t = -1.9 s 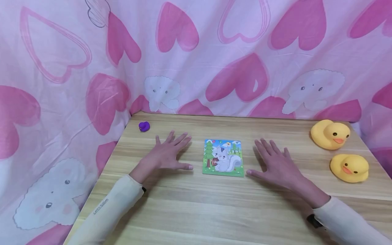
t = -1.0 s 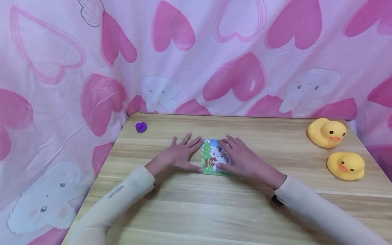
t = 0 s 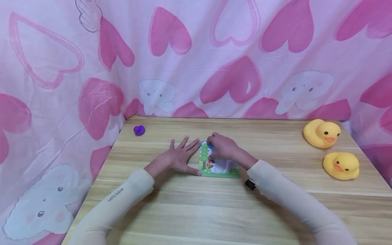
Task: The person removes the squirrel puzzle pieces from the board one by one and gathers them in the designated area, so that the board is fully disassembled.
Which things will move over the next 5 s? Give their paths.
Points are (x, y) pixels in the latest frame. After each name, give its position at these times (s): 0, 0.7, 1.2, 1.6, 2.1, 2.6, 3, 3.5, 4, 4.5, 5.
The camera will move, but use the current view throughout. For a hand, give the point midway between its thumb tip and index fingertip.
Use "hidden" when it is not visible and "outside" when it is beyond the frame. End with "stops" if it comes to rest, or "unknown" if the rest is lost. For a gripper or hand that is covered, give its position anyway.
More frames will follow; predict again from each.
puzzle piece with treetop and sky: (209, 148) (209, 148) (209, 147) (209, 146) (218, 140) (238, 137) (242, 137) stops
right hand: (209, 152) (208, 151) (210, 149) (209, 147) (220, 140) (240, 137) (244, 137) (239, 136) (223, 147) (219, 152) (219, 151)

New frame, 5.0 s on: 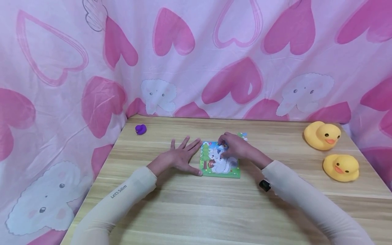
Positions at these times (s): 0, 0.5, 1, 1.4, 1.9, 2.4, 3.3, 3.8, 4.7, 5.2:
puzzle piece with sky and squirrel ear: (219, 148) (218, 147) (218, 147) (217, 148) (216, 149) (220, 147) (250, 136) (255, 138) stops
right hand: (220, 151) (221, 149) (220, 150) (218, 152) (216, 154) (222, 150) (255, 137) (259, 139) (246, 139) (236, 146)

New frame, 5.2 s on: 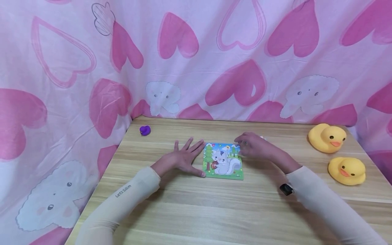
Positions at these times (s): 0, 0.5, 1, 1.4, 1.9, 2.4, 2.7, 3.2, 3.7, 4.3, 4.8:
puzzle piece with flower and small trees: (233, 150) (233, 150) (232, 151) (232, 150) (232, 150) (233, 148) (240, 143) (259, 139) (272, 140) stops
right hand: (239, 148) (235, 153) (235, 154) (235, 153) (235, 152) (236, 149) (244, 144) (262, 139) (276, 140) (276, 141) (261, 136)

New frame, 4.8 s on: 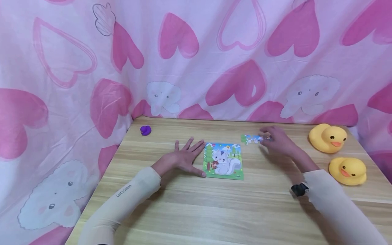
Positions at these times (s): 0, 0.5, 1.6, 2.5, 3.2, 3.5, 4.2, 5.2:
puzzle piece with tree and squirrel cheek: (213, 159) (213, 159) (213, 159) (213, 159) (212, 157) (213, 154) (241, 145) (248, 149)
right hand: (261, 136) (226, 145) (211, 160) (210, 160) (210, 160) (211, 157) (240, 146) (248, 150)

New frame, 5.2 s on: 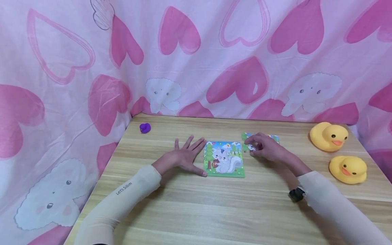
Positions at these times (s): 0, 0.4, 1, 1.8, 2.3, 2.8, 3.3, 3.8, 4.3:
puzzle piece with squirrel face: (224, 159) (224, 159) (224, 159) (223, 158) (224, 157) (226, 158) (247, 151) (263, 148) (263, 149)
right hand: (249, 148) (239, 150) (225, 161) (225, 158) (225, 157) (229, 156) (249, 150) (268, 146) (266, 149)

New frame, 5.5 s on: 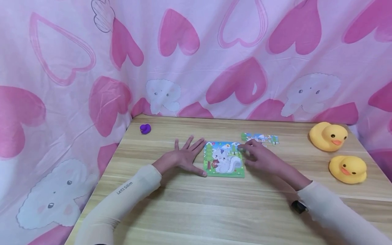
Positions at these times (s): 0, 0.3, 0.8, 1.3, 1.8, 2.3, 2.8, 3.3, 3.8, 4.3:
puzzle piece with squirrel tail: (235, 160) (235, 160) (235, 160) (235, 160) (234, 158) (233, 157) (236, 157) (260, 150) (275, 149) (274, 150)
right hand: (243, 155) (237, 161) (235, 161) (234, 160) (233, 160) (233, 160) (238, 158) (263, 152) (277, 150) (276, 151)

